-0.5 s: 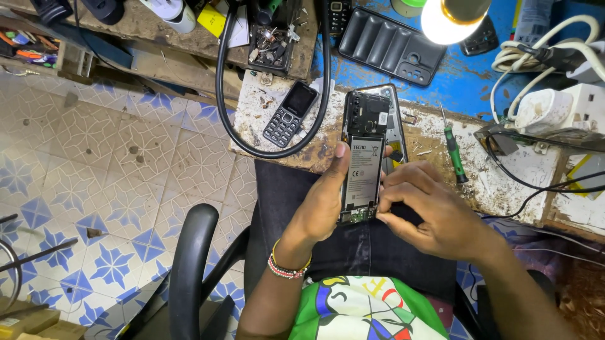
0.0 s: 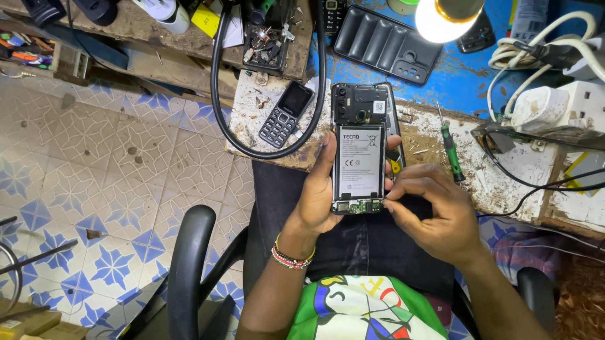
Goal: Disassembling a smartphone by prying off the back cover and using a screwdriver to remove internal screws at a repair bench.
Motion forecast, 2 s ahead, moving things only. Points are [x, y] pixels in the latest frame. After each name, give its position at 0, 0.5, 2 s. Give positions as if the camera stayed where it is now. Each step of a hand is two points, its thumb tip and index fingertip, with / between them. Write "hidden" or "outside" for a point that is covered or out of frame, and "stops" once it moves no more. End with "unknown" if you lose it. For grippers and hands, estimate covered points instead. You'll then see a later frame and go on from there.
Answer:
small green circuit board: [360, 205] [357, 203] [432, 185]
right hand: [385, 204]/[388, 189] [377, 207]/[379, 200] [444, 180]/[426, 182]

